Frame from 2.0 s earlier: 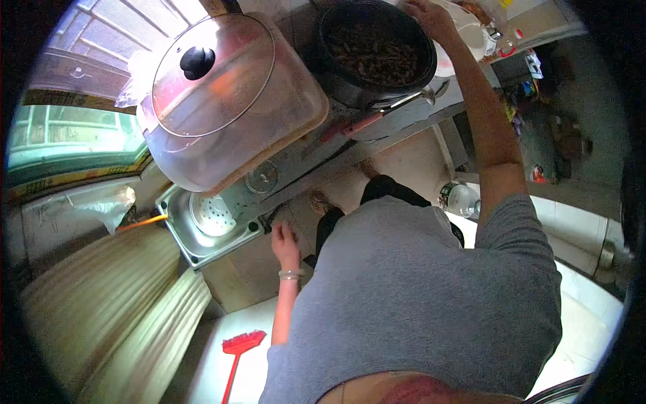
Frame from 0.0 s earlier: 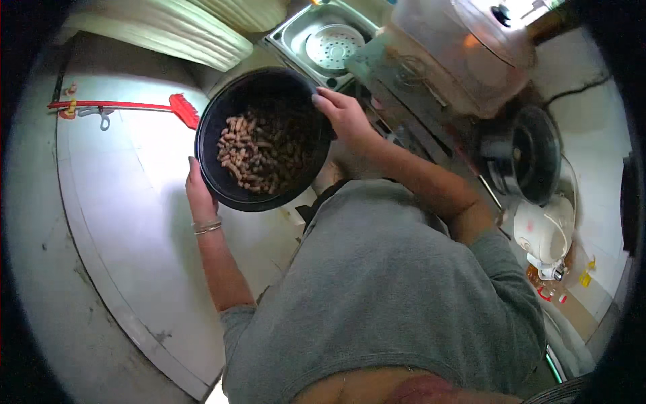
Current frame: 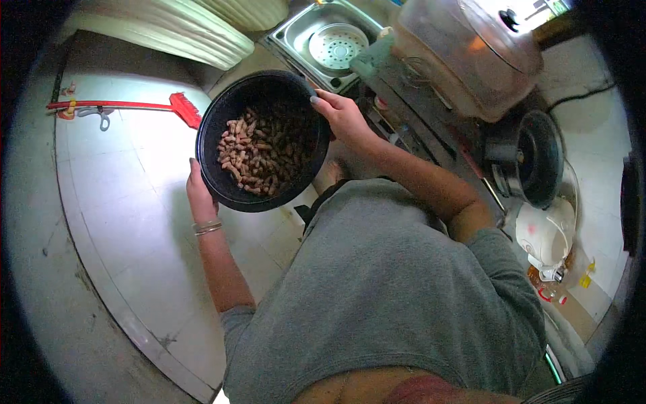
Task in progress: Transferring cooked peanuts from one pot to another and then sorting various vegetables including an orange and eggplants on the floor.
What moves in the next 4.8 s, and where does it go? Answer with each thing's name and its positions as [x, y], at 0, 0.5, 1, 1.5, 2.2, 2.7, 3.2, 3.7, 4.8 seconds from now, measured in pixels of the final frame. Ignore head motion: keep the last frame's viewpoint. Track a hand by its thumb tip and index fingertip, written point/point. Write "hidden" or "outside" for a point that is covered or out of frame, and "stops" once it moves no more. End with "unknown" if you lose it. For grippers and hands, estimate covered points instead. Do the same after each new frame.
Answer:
black inner cooker pot: [263, 140] [272, 97] [290, 74] [302, 78] [295, 76] [295, 75] [300, 73] [309, 75] [305, 71]
pile of boiled peanuts: [264, 149] [274, 112] [286, 91] [298, 92] [299, 85] [306, 84] [327, 84] stops
left hand: [195, 160]/[215, 158] [215, 93]/[225, 96] [250, 51]/[255, 60] [280, 49]/[279, 57] [298, 39]/[294, 45] [308, 39]/[303, 43] [325, 42]/[319, 46] [339, 44]/[333, 49] [331, 37]/[324, 42]
right hand: [318, 101]/[315, 95] [326, 78]/[326, 77] [339, 80]/[338, 82] [336, 103]/[339, 104] [319, 106]/[321, 109] [312, 107]/[310, 107] [312, 110]/[309, 113] [318, 113]/[316, 112] [313, 107]/[310, 107]

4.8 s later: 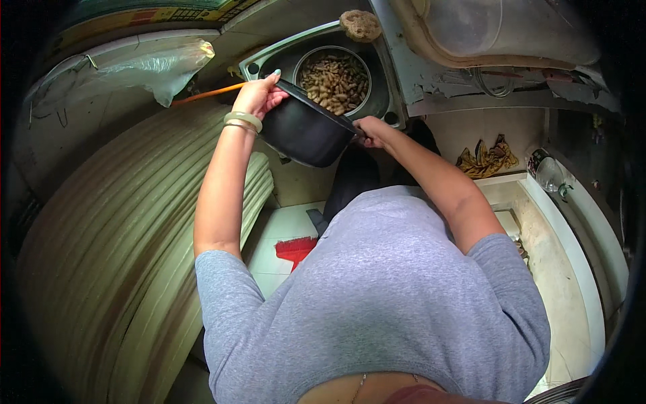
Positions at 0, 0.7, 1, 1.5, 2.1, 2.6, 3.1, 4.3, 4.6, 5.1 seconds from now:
black inner cooker pot: [310, 121] [309, 136] [309, 133] [294, 153] [256, 192] [264, 191] [268, 193] [260, 193] [264, 191] [271, 189]
perforated steel steamer pot: [332, 81] [332, 81] [332, 81] [332, 81] [333, 81] [333, 86] [329, 89] [317, 98] [325, 92] [322, 55]
pile of boiled peanuts: [333, 83] [333, 83] [333, 83] [333, 83] [333, 83] [330, 88] [328, 93] [312, 112] [311, 120] [290, 111]
left hand: [276, 72]/[280, 83] [270, 95]/[274, 107] [261, 117]/[261, 127] [254, 176]/[254, 173] [236, 233]/[238, 227] [243, 232]/[243, 225] [249, 233]/[249, 227] [249, 231]/[248, 226] [253, 229]/[252, 225] [263, 223]/[259, 218]
right hand: [353, 124]/[354, 130] [351, 135]/[353, 140] [356, 126]/[355, 125] [358, 122]/[356, 114] [373, 69]/[384, 64] [370, 72]/[386, 65] [367, 82]/[373, 75] [380, 105]/[383, 95] [394, 98]/[395, 91] [403, 70]/[400, 69]

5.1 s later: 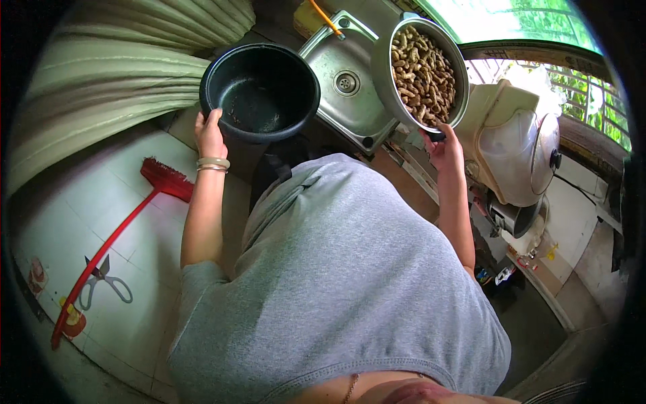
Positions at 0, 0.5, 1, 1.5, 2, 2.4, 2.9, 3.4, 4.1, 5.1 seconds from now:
black inner cooker pot: [260, 92] [265, 90] [273, 87] [272, 86] [275, 83] [277, 84] [292, 85] [343, 80] [332, 79] [301, 71]
perforated steel steamer pot: [421, 77] [416, 78] [417, 79] [417, 81] [415, 80] [415, 81] [414, 82] stops
pile of boiled peanuts: [422, 78] [417, 81] [421, 82] [423, 82] [421, 80] [422, 83] [425, 87] [427, 86] [433, 91] [425, 89]
left hand: [219, 109]/[213, 104] [224, 103]/[222, 99] [231, 98]/[229, 93] [231, 97]/[229, 94] [235, 93]/[232, 89] [235, 95]/[232, 91] [252, 89]/[248, 84] [331, 76]/[323, 74] [310, 69]/[307, 66] [261, 79]/[245, 75]
right hand: [440, 125]/[432, 123] [437, 129]/[432, 128] [437, 130]/[430, 127] [433, 129]/[425, 129] [432, 129]/[423, 128] [430, 130]/[422, 128] [430, 133]/[423, 130] stops

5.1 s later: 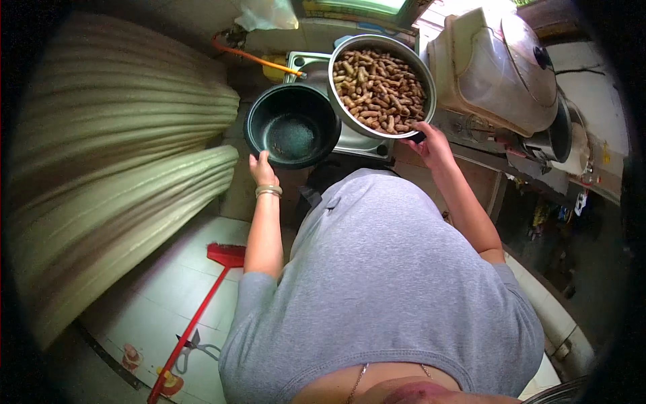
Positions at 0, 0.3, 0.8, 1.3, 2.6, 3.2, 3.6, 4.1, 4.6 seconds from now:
black inner cooker pot: [293, 125] [293, 139] [296, 142] [299, 141] [392, 142] stops
perforated steel steamer pot: [382, 87] [383, 82] [383, 81] [384, 77] [374, 95] [367, 92] [362, 114] [366, 104] [341, 95]
pile of boiled peanuts: [380, 91] [382, 87] [383, 84] [385, 79] [373, 99] [366, 97] [361, 117] [364, 108] [340, 100]
left hand: [264, 150]/[252, 152] [264, 157]/[257, 158] [274, 163]/[265, 167] [276, 161]/[270, 166] [304, 76]/[306, 83] [309, 87]/[296, 90] [304, 106]/[302, 114] [305, 104]/[289, 105] [284, 95]/[276, 96]
right hand: [416, 123]/[412, 122] [419, 122]/[412, 124] [419, 120]/[413, 123] [420, 117]/[413, 120] [420, 119]/[417, 115] [423, 81]/[419, 81] [415, 94]/[410, 95] [416, 84]/[410, 83] [405, 72]/[401, 74]

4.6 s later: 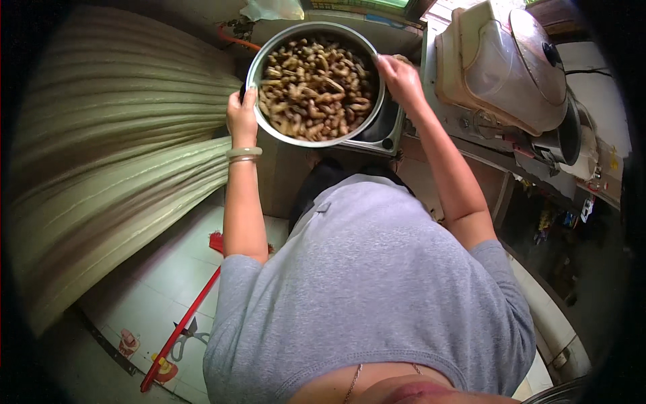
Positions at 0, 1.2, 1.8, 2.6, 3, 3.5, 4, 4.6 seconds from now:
perforated steel steamer pot: [316, 84] [341, 64] [357, 63] [379, 67] [381, 65] [392, 68] [364, 65] [380, 61]
pile of boiled peanuts: [315, 90] [341, 64] [355, 67] [377, 69] [379, 69] [390, 72] [364, 70] [379, 67]
left hand: [257, 88]/[254, 89] [253, 55]/[260, 55] [277, 55]/[280, 54] [302, 50]/[302, 48] [308, 50]/[309, 47] [328, 59]/[322, 53] [299, 57]/[297, 53] [314, 57]/[306, 52]
right hand: [383, 56]/[382, 59] [420, 31]/[410, 30] [434, 47]/[423, 44] [449, 58]/[439, 54] [449, 64]/[442, 59] [458, 65]/[448, 61] [436, 57]/[429, 53] [443, 52]/[436, 50]

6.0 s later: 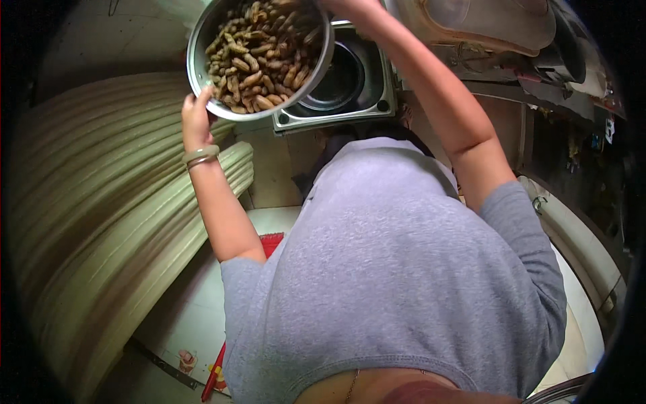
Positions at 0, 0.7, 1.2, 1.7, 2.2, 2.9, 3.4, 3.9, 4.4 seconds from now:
perforated steel steamer pot: [260, 50] [273, 93] [272, 100] [275, 98] [286, 84] [266, 84] stops
pile of boiled peanuts: [262, 56] [274, 97] [274, 103] [276, 101] [288, 87] [268, 86] stops
single boiled peanut: hidden hidden hidden [324, 44] [304, 54] [269, 100] [273, 133] [269, 138] [262, 134]
left hand: [207, 88]/[207, 87] [239, 121]/[236, 119] [244, 130]/[239, 125] [245, 129]/[240, 126] [253, 116]/[249, 115] [250, 116]/[252, 119] [265, 138]/[278, 138] [258, 142]/[274, 142] [238, 142]/[262, 135]
right hand: outside [305, 39]/[304, 48] [324, 47]/[327, 45] [322, 46]/[326, 44] [305, 54]/[306, 50] [276, 98]/[271, 94] [274, 138]/[265, 129] [273, 140]/[268, 133] [266, 123]/[258, 123]

